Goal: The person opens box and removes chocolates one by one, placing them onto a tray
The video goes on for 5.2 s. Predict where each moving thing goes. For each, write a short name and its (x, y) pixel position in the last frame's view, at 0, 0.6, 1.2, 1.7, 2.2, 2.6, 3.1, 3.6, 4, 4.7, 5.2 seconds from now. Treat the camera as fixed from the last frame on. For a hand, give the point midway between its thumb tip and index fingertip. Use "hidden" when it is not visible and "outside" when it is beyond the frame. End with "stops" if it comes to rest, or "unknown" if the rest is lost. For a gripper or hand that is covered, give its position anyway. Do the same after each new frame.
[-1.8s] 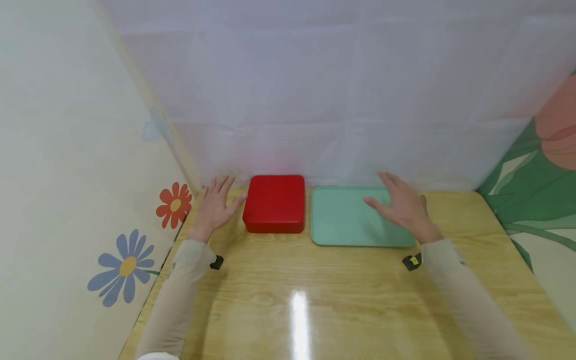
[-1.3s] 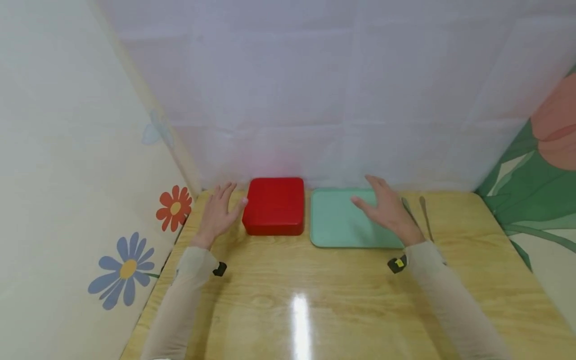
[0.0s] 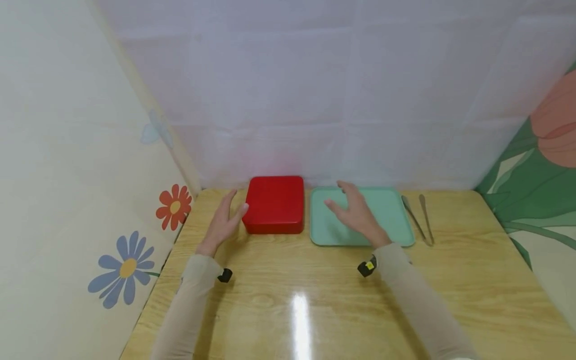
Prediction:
left hand: (232, 196) (236, 203) (240, 216) (247, 218) (248, 217) (248, 216) (249, 215) (243, 207) (237, 206) stops
right hand: (322, 190) (310, 195) (300, 198) (295, 198) (288, 202) stops

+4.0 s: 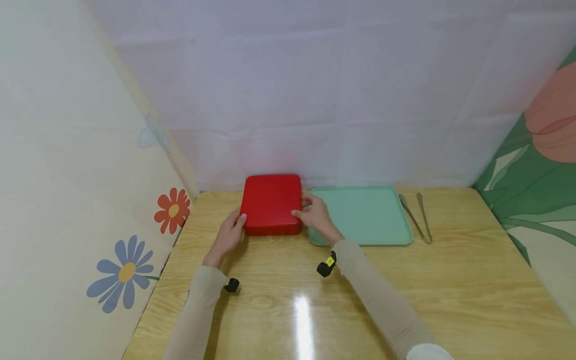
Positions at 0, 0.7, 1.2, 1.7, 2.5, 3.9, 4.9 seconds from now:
red square box lid: (272, 200) (271, 201) (272, 204) (270, 207) (270, 217) (266, 239) (266, 253)
left hand: (235, 208) (234, 211) (234, 211) (229, 211) (228, 217) (221, 234) (221, 246)
right hand: (286, 204) (286, 205) (288, 207) (287, 210) (289, 222) (289, 242) (289, 255)

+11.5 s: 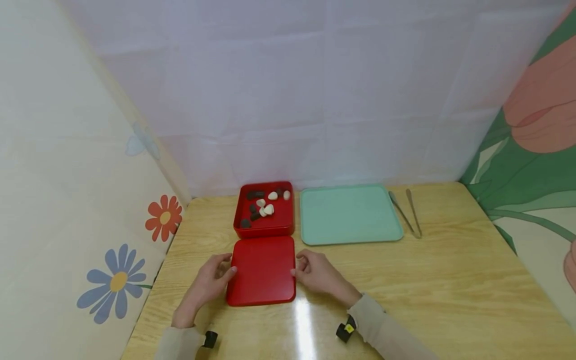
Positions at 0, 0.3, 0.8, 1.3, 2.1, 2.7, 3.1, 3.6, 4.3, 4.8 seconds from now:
left hand: (224, 263) (224, 257) (228, 248) (231, 241) (235, 237) stops
right hand: (283, 265) (287, 259) (293, 255) (302, 251) (321, 238) (335, 229) (348, 223) (356, 218) (373, 211) (384, 209)

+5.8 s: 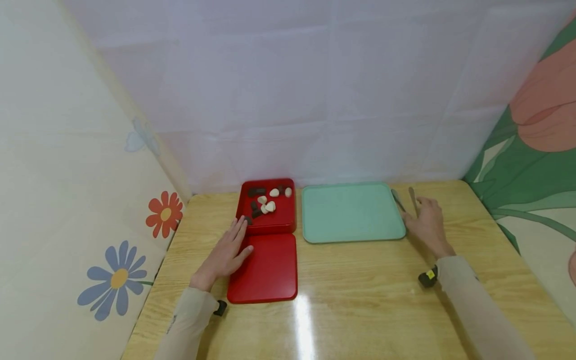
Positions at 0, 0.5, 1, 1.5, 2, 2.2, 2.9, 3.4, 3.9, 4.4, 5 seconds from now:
metal tongs: (408, 207) (408, 207) (407, 206) (407, 206) (409, 205) (409, 203) (391, 192) (366, 189) (347, 188) (335, 187) (321, 187)
right hand: (401, 204) (402, 208) (401, 208) (400, 211) (405, 210) (406, 209) (386, 198) (363, 197) (344, 198) (332, 193) (317, 197)

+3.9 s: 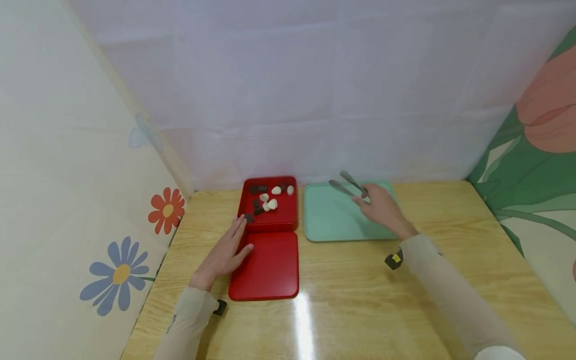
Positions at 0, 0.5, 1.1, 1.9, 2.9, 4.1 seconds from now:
metal tongs: (352, 188) (340, 187) (326, 187) (312, 190) (297, 195) (285, 203)
right hand: (347, 197) (334, 192) (319, 196) (304, 195) (287, 199) (279, 207)

